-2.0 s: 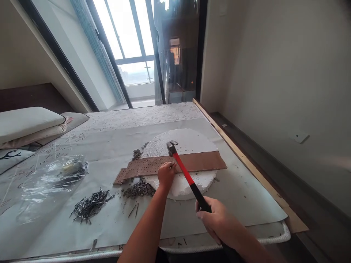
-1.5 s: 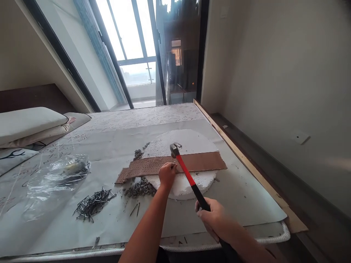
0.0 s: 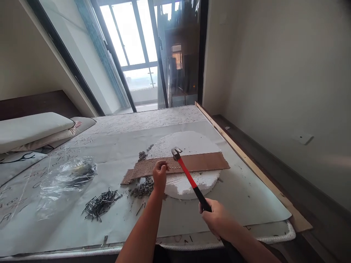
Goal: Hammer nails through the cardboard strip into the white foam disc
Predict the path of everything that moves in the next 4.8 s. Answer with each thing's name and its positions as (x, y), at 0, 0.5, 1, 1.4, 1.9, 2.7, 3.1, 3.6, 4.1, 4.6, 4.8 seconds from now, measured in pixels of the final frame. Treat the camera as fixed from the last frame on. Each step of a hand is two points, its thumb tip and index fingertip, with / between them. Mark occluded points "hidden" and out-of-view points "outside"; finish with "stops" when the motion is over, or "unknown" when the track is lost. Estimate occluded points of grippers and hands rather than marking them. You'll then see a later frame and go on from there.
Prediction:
claw hammer with red and black handle: (194, 187) (196, 193) (194, 194) (199, 191) (205, 184) (201, 182) (200, 183) (198, 185) (197, 190) (199, 188) (203, 187)
metal nail: (139, 209) (139, 209) (149, 193) (157, 179) (179, 163) (181, 166) (180, 167) hidden hidden hidden hidden
metal nail: (144, 208) (144, 208) (144, 208) (144, 208) (144, 208) (144, 208) (144, 208) (144, 208) (144, 208) (155, 192) (160, 185)
left hand: (164, 166)/(166, 164) (141, 193)/(142, 192) (140, 207)/(140, 208) (160, 180)/(161, 181) (180, 163)/(181, 164) (180, 165)/(183, 168) (181, 167)/(183, 169) (163, 167)/(163, 164) (142, 195)/(142, 196) (147, 206)/(143, 206) (161, 187)/(160, 189)
right hand: (204, 218)/(202, 213) (206, 223)/(203, 219) (200, 223)/(200, 223) (202, 219)/(200, 215) (210, 208)/(213, 211) (207, 207)/(211, 208) (206, 208)/(210, 208) (204, 210)/(207, 208) (199, 213)/(202, 211) (198, 209)/(200, 206) (202, 209)/(203, 205)

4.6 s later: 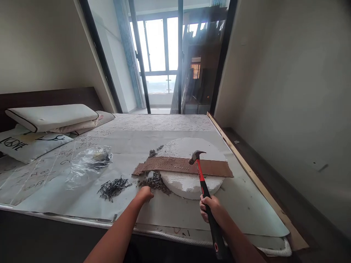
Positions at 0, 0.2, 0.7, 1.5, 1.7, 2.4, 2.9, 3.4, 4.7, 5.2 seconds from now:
claw hammer with red and black handle: (203, 184) (207, 183) (215, 182) (210, 181) (207, 177) (209, 180) (204, 182) (200, 187) (184, 208) (184, 208)
metal nail: (162, 185) (168, 179) (189, 163) (190, 163) (190, 164) (190, 166) (189, 167) hidden hidden hidden
left hand: (154, 195)/(151, 194) (169, 180)/(168, 182) (192, 162)/(193, 164) (192, 163)/(193, 165) (191, 163)/(193, 165) (191, 165)/(193, 167) (189, 167)/(190, 167) unknown
right hand: (201, 200)/(203, 199) (204, 200)/(205, 198) (218, 201)/(217, 199) (213, 196)/(216, 201) (207, 191)/(213, 198) (209, 196)/(212, 200) (207, 199)/(210, 203) (204, 206)/(206, 206) unknown

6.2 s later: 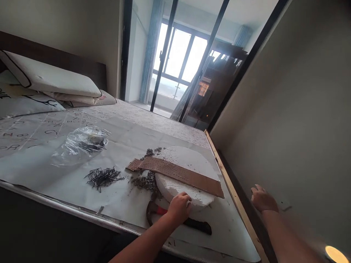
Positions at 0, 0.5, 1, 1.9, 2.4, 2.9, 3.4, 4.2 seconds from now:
metal nail: hidden hidden (173, 172) (177, 167) (179, 164) (180, 174) hidden hidden
left hand: (189, 204)/(193, 203) (179, 189)/(179, 183) (177, 180)/(178, 176) (172, 181)/(176, 176) (174, 177)/(177, 174) unknown
right hand: (256, 194)/(251, 194) (186, 171)/(185, 173) (176, 171)/(175, 172) (174, 171)/(174, 169) (183, 161)/(180, 162) (182, 171)/(181, 174) (181, 175)/(180, 177) (179, 175)/(179, 176)

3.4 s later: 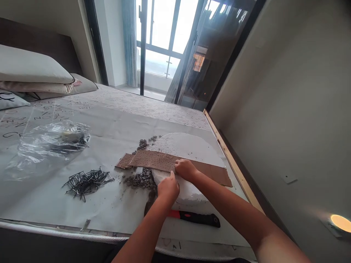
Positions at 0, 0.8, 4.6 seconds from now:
left hand: (175, 182)/(171, 172) (174, 182)/(171, 174) (162, 168)/(162, 168)

